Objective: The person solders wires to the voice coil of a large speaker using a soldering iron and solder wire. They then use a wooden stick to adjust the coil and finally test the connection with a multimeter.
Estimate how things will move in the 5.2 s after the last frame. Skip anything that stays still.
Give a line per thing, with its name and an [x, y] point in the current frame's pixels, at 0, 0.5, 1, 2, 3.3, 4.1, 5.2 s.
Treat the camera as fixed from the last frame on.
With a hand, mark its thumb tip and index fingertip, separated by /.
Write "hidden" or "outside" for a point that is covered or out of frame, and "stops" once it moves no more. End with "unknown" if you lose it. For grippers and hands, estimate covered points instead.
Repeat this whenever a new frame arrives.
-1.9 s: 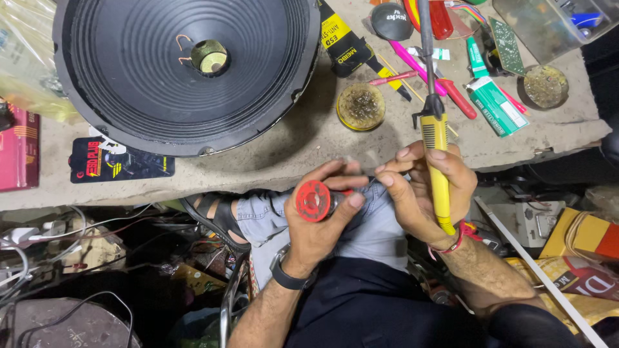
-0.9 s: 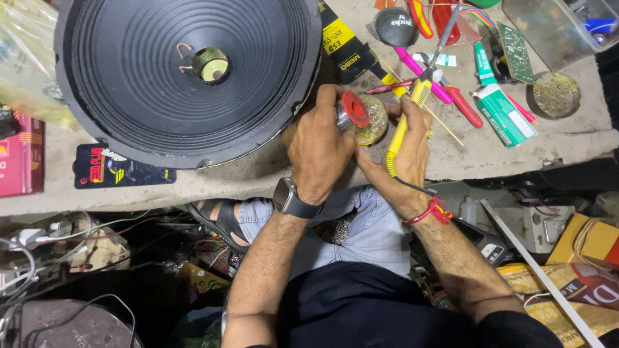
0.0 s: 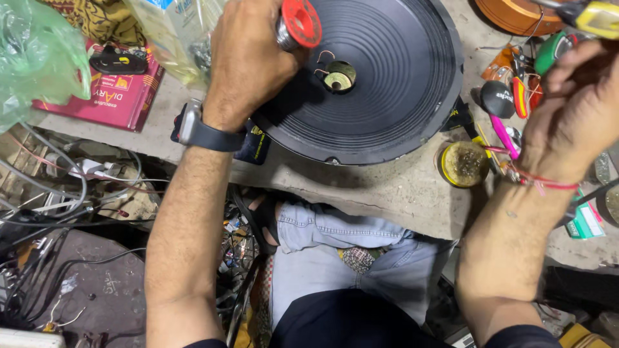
yellow soldering iron: [598, 16] [439, 37] [435, 36] [434, 36] [435, 37] [433, 34] [434, 31]
red spool of solder wire: [297, 24] [310, 34] [318, 36] [321, 37] [319, 41] [323, 43] [325, 42]
left hand: [303, 40]/[293, 11] [307, 51]/[300, 18] [307, 52]/[302, 15] [305, 52]/[306, 11] [311, 56]/[307, 21] [307, 60]/[308, 19] [310, 59]/[310, 8]
right hand: outside/[606, 49] [461, 13]/[444, 38] [454, 12]/[444, 37] [454, 13]/[443, 36] [454, 13]/[443, 36] [454, 9]/[444, 36] [454, 4]/[442, 34]

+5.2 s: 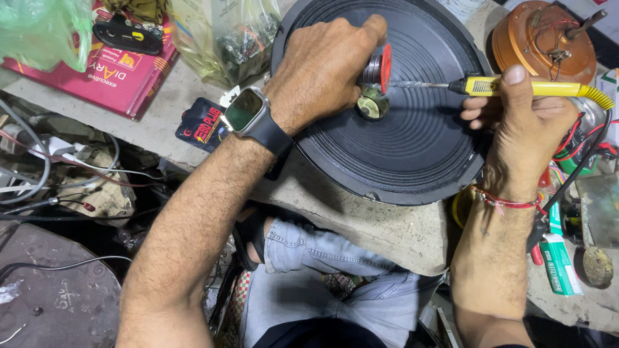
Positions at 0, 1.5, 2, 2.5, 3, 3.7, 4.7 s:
left hand: [355, 80]/[374, 31] [355, 81]/[368, 33] [354, 81]/[369, 30] [353, 78]/[370, 28] [356, 80]/[372, 31] [356, 72]/[373, 13] [359, 69]/[371, 12]

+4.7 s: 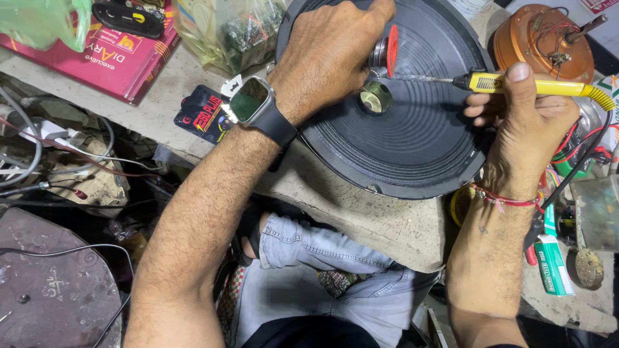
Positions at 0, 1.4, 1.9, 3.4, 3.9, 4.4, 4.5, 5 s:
yellow soldering iron: [490, 83] [485, 90] [486, 84] [486, 71] stops
red spool of solder wire: [384, 51] [380, 65] [377, 66] [379, 71] stops
left hand: [364, 61]/[381, 2] [357, 81]/[377, 41] [360, 81]/[370, 40] [349, 78]/[365, 50] stops
right hand: [523, 69]/[495, 87] [521, 74]/[487, 92] [525, 70]/[492, 92] [519, 51]/[496, 77] [516, 51]/[496, 73] [516, 51]/[498, 74] [517, 52]/[499, 73] [515, 49]/[494, 73]

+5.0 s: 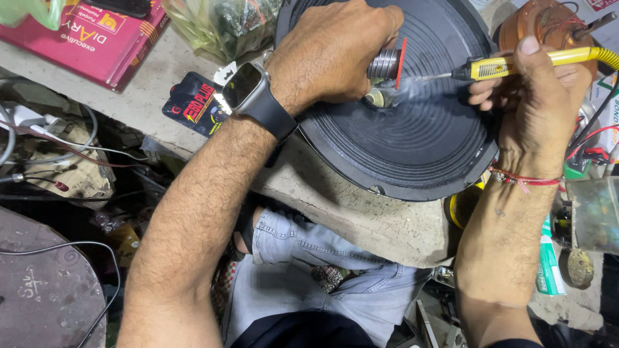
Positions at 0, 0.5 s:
red spool of solder wire: [388, 64] [389, 28]
left hand: [358, 72]/[378, 40] [365, 48]/[380, 7]

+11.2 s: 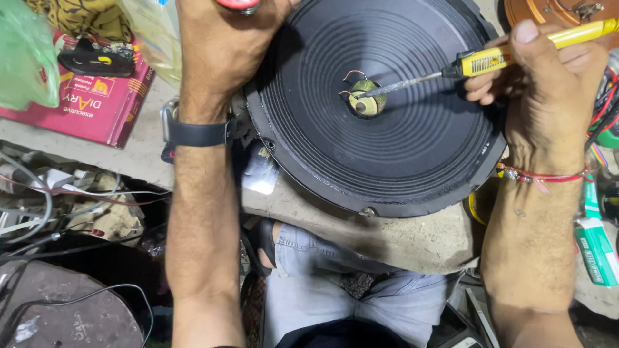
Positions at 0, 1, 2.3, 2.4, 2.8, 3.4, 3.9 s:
yellow soldering iron: [488, 61] outside [572, 205] [578, 204] [554, 188] [563, 194] [570, 199]
red spool of solder wire: [239, 4] [486, 209] [463, 244] [476, 234] [475, 235] [479, 236] [452, 185]
left hand: outside [471, 216]/[490, 198] [509, 249]/[493, 233] [508, 237]/[498, 220] [477, 225]/[482, 219] [485, 239]/[494, 227] [473, 209]/[470, 200]
right hand: [528, 36]/[493, 65] [552, 229]/[613, 214] [482, 226]/[570, 211] [488, 222]/[572, 212] [474, 216]/[559, 194] [483, 223]/[570, 198] [488, 227]/[576, 204]

